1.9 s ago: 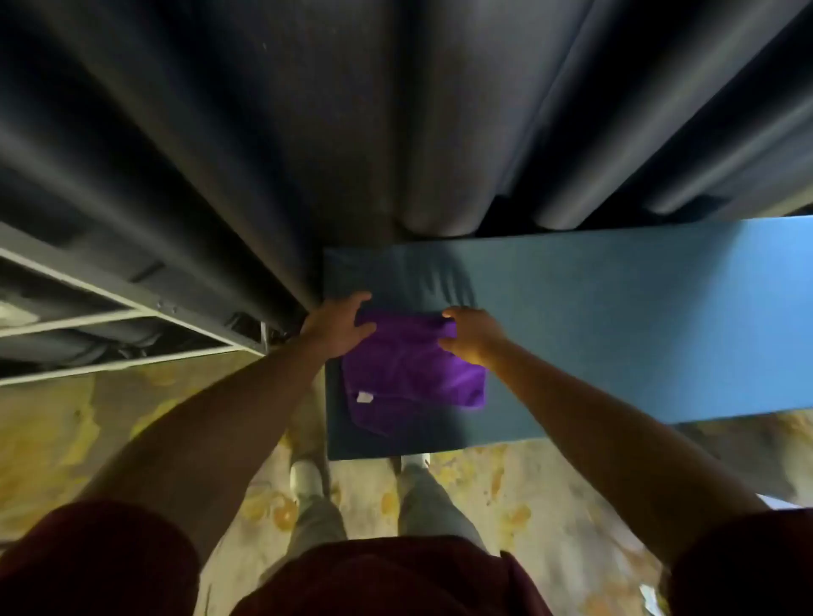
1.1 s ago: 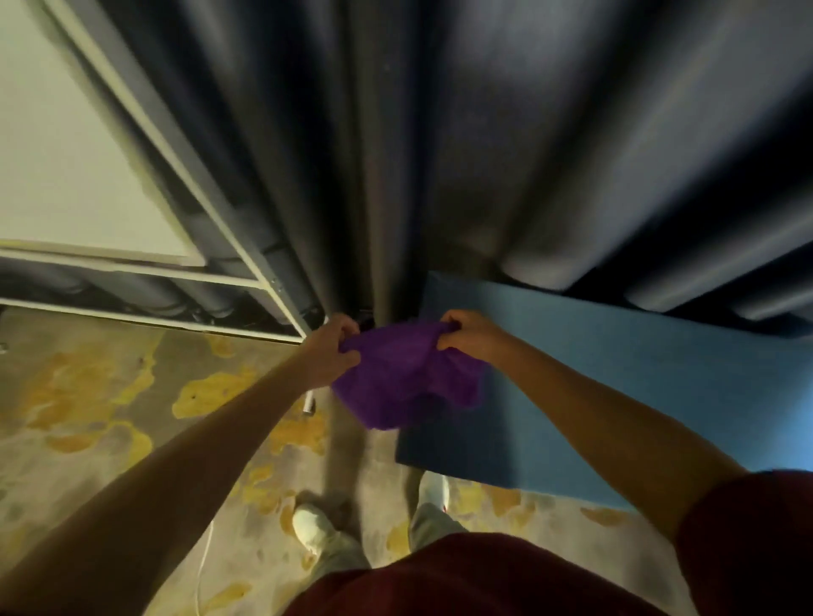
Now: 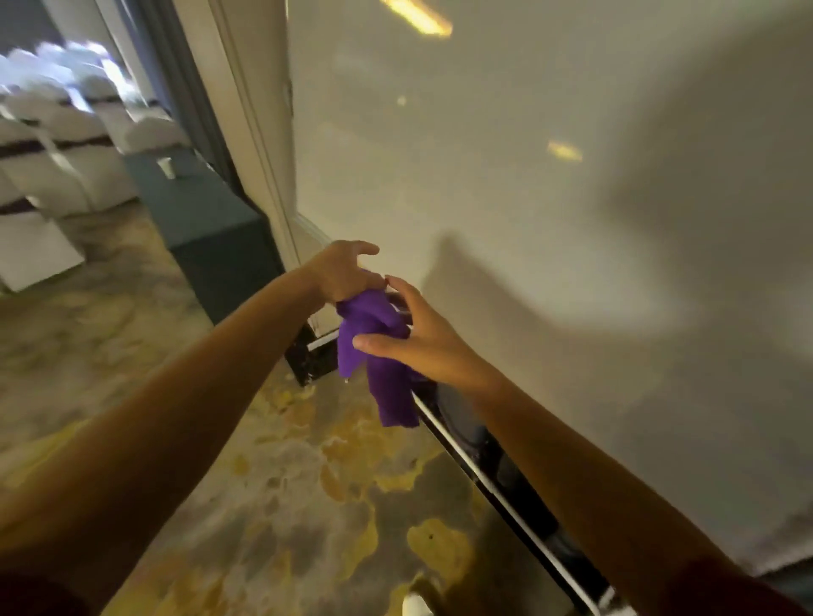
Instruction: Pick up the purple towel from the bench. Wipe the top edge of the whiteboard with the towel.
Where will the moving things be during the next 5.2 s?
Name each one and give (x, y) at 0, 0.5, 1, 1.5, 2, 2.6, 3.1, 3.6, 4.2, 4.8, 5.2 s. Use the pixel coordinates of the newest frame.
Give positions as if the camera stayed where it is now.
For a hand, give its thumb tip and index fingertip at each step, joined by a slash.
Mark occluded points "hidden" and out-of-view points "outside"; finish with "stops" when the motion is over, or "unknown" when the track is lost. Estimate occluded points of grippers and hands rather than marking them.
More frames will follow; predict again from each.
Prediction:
purple towel: (379, 349) (267, 201) (237, 100) outside outside outside outside outside outside outside outside
left hand: (386, 274)/(377, 244) (266, 135)/(264, 130) (200, 36)/(207, 50) outside outside (286, 3)/outside (300, 14)/(306, 2) (323, 21)/outside (305, 19)/outside (300, 20)/outside (308, 23)/outside
right hand: (356, 337)/(374, 280) (265, 170)/(269, 163) (238, 46)/(260, 68) outside outside outside outside outside outside outside outside

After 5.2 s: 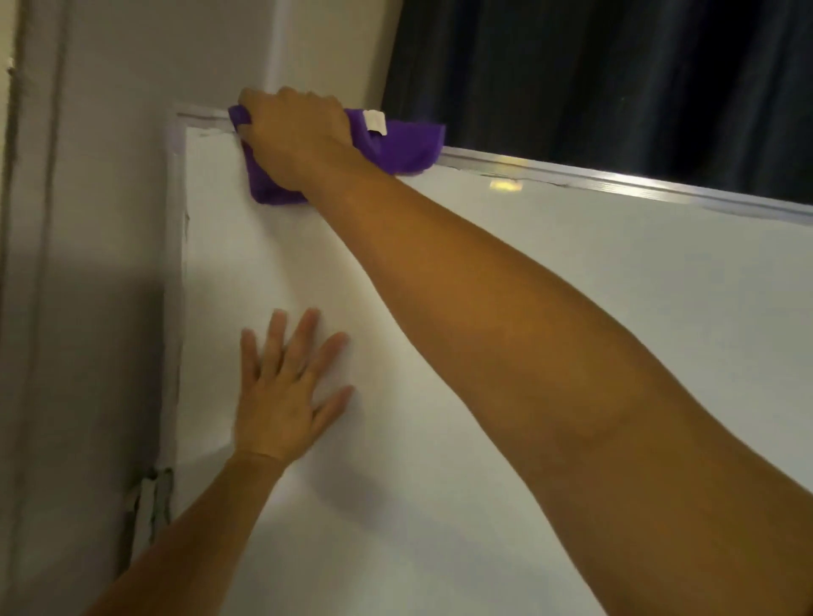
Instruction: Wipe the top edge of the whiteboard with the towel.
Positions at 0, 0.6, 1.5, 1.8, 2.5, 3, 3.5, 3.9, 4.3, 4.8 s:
purple towel: (356, 146) (746, 222) (670, 200) (796, 233) outside outside outside outside outside outside
left hand: (345, 386)/(330, 324) (366, 400)/(349, 341) unknown
right hand: (262, 113)/(261, 110) (663, 192)/(652, 159) (590, 179)/(577, 139) (721, 204)/(704, 170) outside outside outside outside outside outside

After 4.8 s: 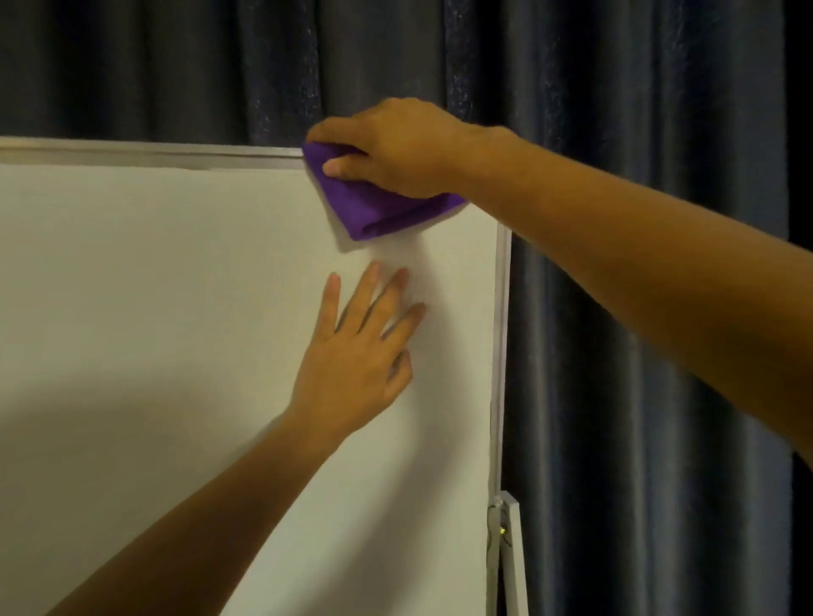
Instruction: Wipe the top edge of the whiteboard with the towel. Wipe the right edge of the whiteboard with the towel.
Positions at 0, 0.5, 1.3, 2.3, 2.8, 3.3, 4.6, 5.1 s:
purple towel: (381, 203) (503, 190) (503, 373) (497, 409) (513, 484) (546, 518) (532, 528) outside
left hand: (406, 345)/(413, 294) (422, 335)/(428, 295) (407, 335)/(408, 295) (411, 339)/(408, 284) (416, 332)/(396, 290) (459, 461)/(457, 415) (470, 475)/(449, 422) (468, 470)/(450, 422)
right hand: (328, 162)/(309, 127) (501, 142)/(487, 129) (511, 358)/(524, 322) (509, 381)/(515, 345) (510, 477)/(506, 441) (554, 510)/(551, 477) (534, 506)/(528, 482) outside

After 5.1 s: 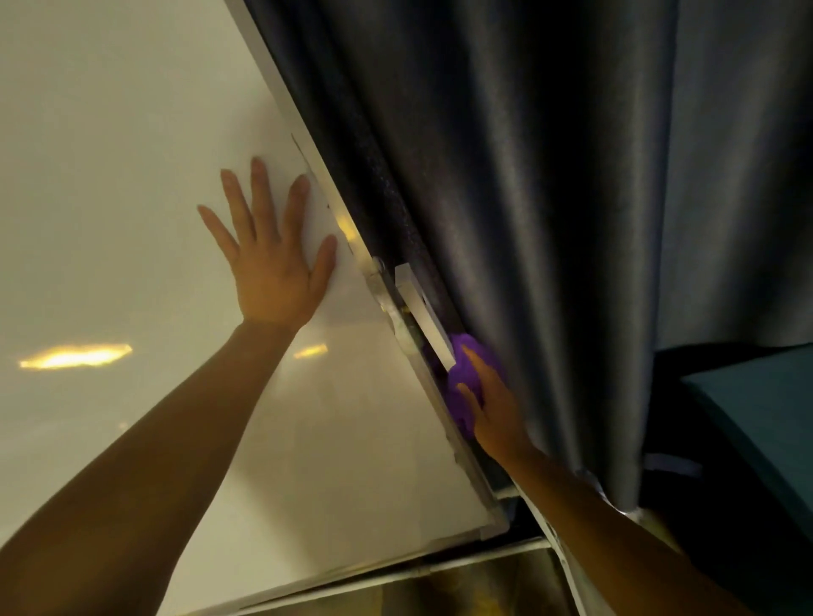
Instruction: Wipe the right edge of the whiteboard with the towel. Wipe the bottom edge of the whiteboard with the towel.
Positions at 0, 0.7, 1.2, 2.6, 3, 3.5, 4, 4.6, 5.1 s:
purple towel: (467, 378) (490, 408) (453, 327) (435, 387) (462, 474) (428, 394) (469, 462) (453, 491) (353, 542)
left hand: (329, 228)/(290, 172) (328, 226)/(288, 172) (327, 226)/(289, 172) (366, 331)/(356, 281) (368, 350)/(353, 286) (364, 342)/(348, 280) (369, 347)/(375, 298) (380, 437)/(422, 404) (378, 442)/(421, 400)
right hand: (456, 383)/(470, 349) (477, 415)/(489, 386) (444, 351)/(457, 326) (411, 384)/(431, 351) (449, 472)/(479, 442) (403, 368)/(443, 343) (459, 449)/(483, 433) (473, 489)/(500, 492) (365, 543)/(399, 550)

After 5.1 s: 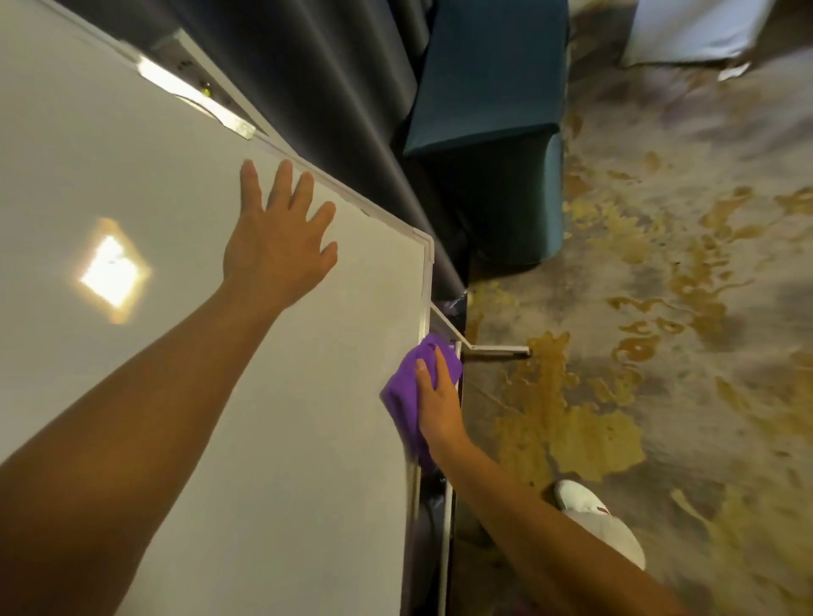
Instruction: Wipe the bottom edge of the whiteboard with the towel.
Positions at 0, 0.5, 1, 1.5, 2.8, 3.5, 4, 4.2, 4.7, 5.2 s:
purple towel: (417, 391) (432, 277) (415, 413) (415, 591) outside outside outside outside outside outside
left hand: (340, 247)/(326, 187) (347, 371)/(340, 312) (346, 357)/(337, 297) (365, 468)/(350, 407) outside outside outside outside unknown
right hand: (423, 363)/(439, 349) (428, 248)/(441, 238) (416, 381)/(430, 354) (409, 559)/(423, 514) outside outside outside outside outside outside

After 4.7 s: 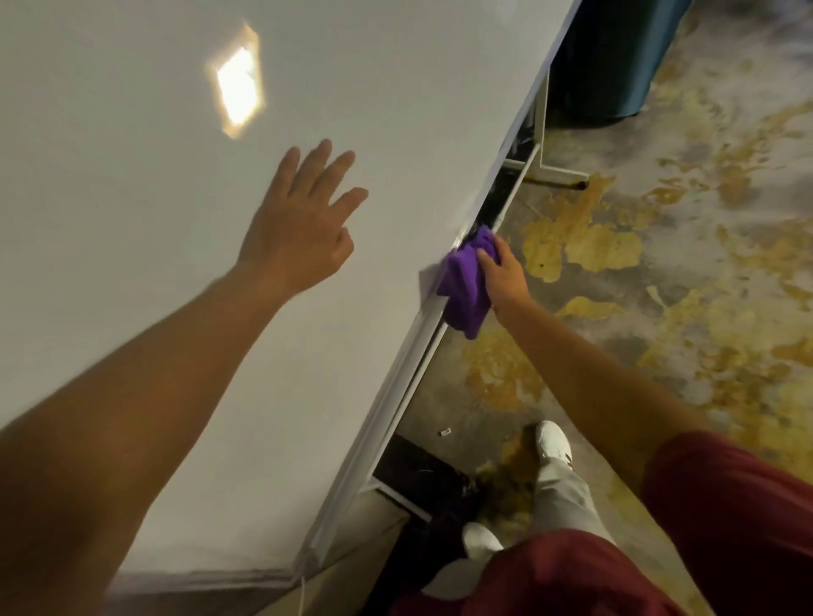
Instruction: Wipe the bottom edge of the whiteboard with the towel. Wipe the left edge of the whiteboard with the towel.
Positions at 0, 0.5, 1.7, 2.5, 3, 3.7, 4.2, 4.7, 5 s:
purple towel: (467, 282) (428, 343) (378, 443) (351, 409) (283, 569) outside outside outside (51, 560)
left hand: (342, 219)/(354, 173) (291, 275)/(291, 222) (266, 281)/(261, 240) (269, 280)/(260, 242) (273, 303)/(282, 277) (203, 437)/(158, 402) (243, 486)/(180, 477) (323, 462)/(285, 436) (329, 456)/(292, 430)
right hand: (480, 250)/(485, 232) (422, 323)/(448, 301) (391, 397)/(391, 393) (326, 463)/(324, 431) outside/(254, 581) outside outside outside (154, 564)/outside

